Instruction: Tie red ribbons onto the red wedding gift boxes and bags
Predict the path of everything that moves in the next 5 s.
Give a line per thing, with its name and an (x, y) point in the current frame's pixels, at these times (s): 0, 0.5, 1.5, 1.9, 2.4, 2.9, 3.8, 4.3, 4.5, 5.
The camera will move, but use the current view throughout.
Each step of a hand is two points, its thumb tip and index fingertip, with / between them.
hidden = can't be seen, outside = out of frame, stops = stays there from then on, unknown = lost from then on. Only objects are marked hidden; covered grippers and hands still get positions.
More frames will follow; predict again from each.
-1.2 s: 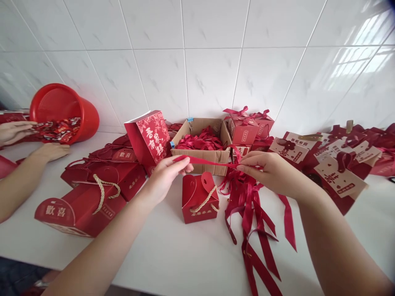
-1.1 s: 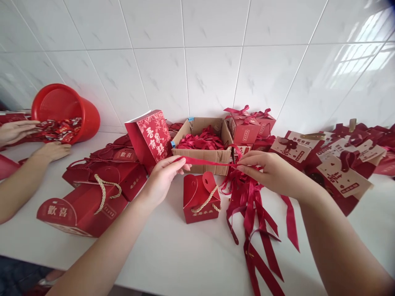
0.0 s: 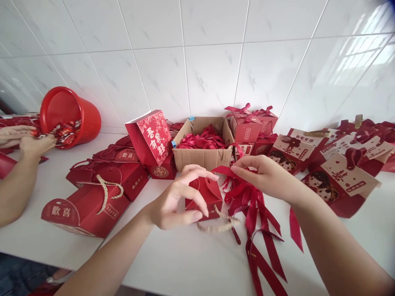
small red gift box with rope handles: (206, 201) (206, 202) (207, 213) (206, 210) (214, 213) (213, 220) (215, 215) stops
red satin ribbon: (227, 173) (223, 185) (220, 196) (210, 182) (256, 178) (225, 208) (208, 189) (216, 193) (223, 195) (222, 199)
left hand: (204, 208)/(207, 214) (206, 192)/(210, 179) (214, 193)/(214, 200) (202, 180)/(203, 186) (209, 211)/(213, 193) (206, 207)/(207, 188) (197, 178)/(192, 183) (193, 181)/(193, 182) (203, 179)/(200, 192) (203, 191)/(185, 189)
right hand: (231, 168)/(238, 182) (221, 180)/(235, 192) (221, 193)/(229, 204) (214, 180)/(211, 185) (297, 135)/(295, 142) (212, 191)/(216, 201) (249, 187)/(237, 184) (249, 199)/(252, 202) (249, 210)/(275, 208) (256, 207)/(281, 210)

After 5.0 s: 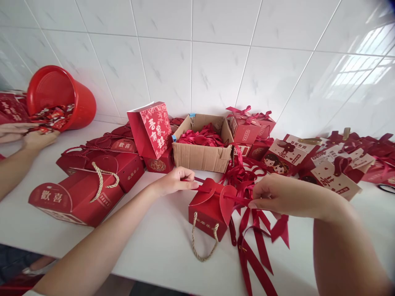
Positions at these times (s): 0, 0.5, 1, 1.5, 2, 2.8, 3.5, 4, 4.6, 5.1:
small red gift box with rope handles: (211, 210) (211, 210) (211, 210) (216, 210) (202, 193) (207, 189) (202, 175) (209, 179) stops
red satin ribbon: (219, 194) (215, 196) (215, 196) (228, 189) (235, 170) (213, 132) (209, 127) (209, 135) (208, 135) (215, 137)
left hand: (201, 186)/(182, 183) (196, 191)/(179, 185) (192, 193)/(176, 194) (204, 156)/(186, 163) (226, 154)/(214, 164) (206, 98)/(220, 110) (209, 97)/(217, 92) (212, 102)/(218, 103) (213, 107)/(217, 103) (221, 114)/(211, 101)
right hand: (251, 204)/(274, 207) (243, 206)/(261, 208) (240, 207)/(258, 208) (262, 189)/(277, 201) (283, 122)/(258, 144) (241, 127)/(239, 123) (249, 118)/(250, 115) (254, 118)/(253, 115) (249, 116)/(258, 116) (246, 117)/(252, 104)

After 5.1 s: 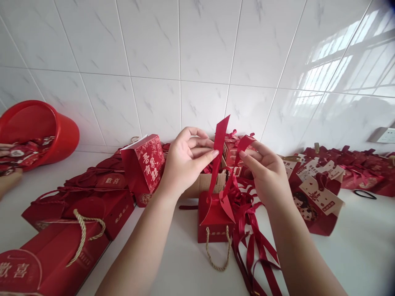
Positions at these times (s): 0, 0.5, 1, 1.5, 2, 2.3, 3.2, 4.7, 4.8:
small red gift box with rope handles: (215, 219) (215, 219) (215, 219) (215, 219) (215, 219) (215, 219) (218, 220) (221, 231) (220, 231)
red satin ribbon: (215, 171) (216, 171) (231, 155) (224, 162) (223, 173) (219, 168) (216, 204) (218, 214) (218, 214)
left hand: (220, 152)/(210, 141) (220, 151)/(210, 149) (231, 159)/(217, 146) (229, 160)/(223, 157) (221, 159)/(217, 158) (218, 153)/(217, 150) (167, 208)/(179, 205) (202, 208)/(199, 221) (203, 211)/(197, 222)
right hand: (241, 152)/(244, 139) (245, 150)/(244, 153) (236, 158)/(233, 158) (233, 161)/(227, 159) (234, 172)/(227, 175) (233, 170)/(224, 170) (262, 211)/(261, 212) (238, 214)/(245, 231) (236, 215)/(245, 230)

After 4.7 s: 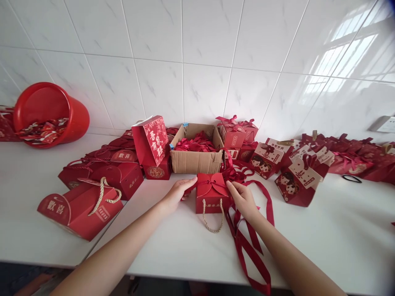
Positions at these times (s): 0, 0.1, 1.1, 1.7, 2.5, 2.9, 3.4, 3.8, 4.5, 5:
small red gift box with rope handles: (212, 193) (212, 193) (214, 199) (223, 207) (224, 209) (225, 208) (225, 210) (223, 211) (219, 212) (218, 215)
red satin ribbon: (211, 183) (211, 183) (214, 189) (220, 195) (219, 193) (231, 185) (225, 190) (224, 190) (221, 194) (221, 198)
left hand: (198, 178)/(195, 189) (199, 180)/(193, 189) (205, 189)/(202, 190) (214, 206)/(204, 211) (223, 196)/(221, 213) (240, 174)/(245, 188) (224, 194)/(224, 192) (223, 197)/(223, 195) (217, 192)/(218, 195) (217, 193)/(218, 193)
right hand: (227, 182)/(233, 196) (226, 183)/(232, 195) (234, 187)/(237, 198) (230, 191)/(228, 187) (226, 194)/(227, 188) (226, 197)/(226, 202) (227, 190)/(229, 196) (227, 191)/(234, 192) (225, 195)/(221, 196) (222, 200)/(218, 205)

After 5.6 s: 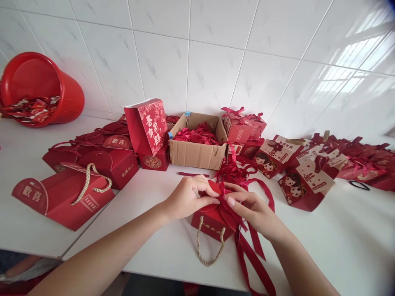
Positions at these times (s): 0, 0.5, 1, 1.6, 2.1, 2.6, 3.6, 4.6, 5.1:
red satin ribbon: (223, 198) (222, 205) (223, 203) (223, 206) (224, 210) (224, 213) (225, 215) (224, 203) (223, 203)
left hand: (219, 201)/(220, 199) (214, 202)/(215, 203) (215, 203)/(217, 204) (207, 195)/(208, 200) (219, 196)/(210, 206) (220, 204)/(213, 207) (220, 203)/(211, 207) (220, 194)/(207, 199) (222, 195)/(209, 201)
right hand: (226, 201)/(217, 203) (243, 208)/(237, 205) (226, 195)/(218, 194) (232, 199)/(215, 213) (235, 203)/(217, 216) (235, 202)/(216, 216) (238, 203)/(217, 219) (236, 197)/(223, 201) (233, 190)/(222, 196)

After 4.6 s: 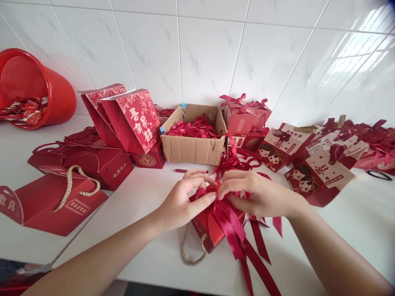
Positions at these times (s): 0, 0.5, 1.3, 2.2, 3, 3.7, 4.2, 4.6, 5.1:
small red gift box with rope handles: (215, 220) (217, 220) (216, 217) (217, 216) (217, 217) (216, 216) (214, 216) (217, 212) (318, 84)
red satin ribbon: (220, 206) (220, 205) (217, 202) (217, 202) (218, 204) (216, 205) (214, 203) (217, 201) (349, 71)
left hand: (215, 195)/(201, 202) (218, 196)/(202, 204) (217, 194)/(207, 203) (216, 198)/(194, 200) (219, 200)/(202, 206) (219, 204)/(195, 202) (195, 174)/(205, 191) (192, 164)/(203, 178) (201, 167)/(206, 182)
right hand: (234, 198)/(219, 203) (231, 190)/(218, 197) (228, 197)/(224, 192) (229, 192)/(235, 193) (232, 202)/(243, 203) (233, 198)/(245, 199) (250, 237)/(217, 175) (244, 230)/(209, 180) (314, 94)/(353, 71)

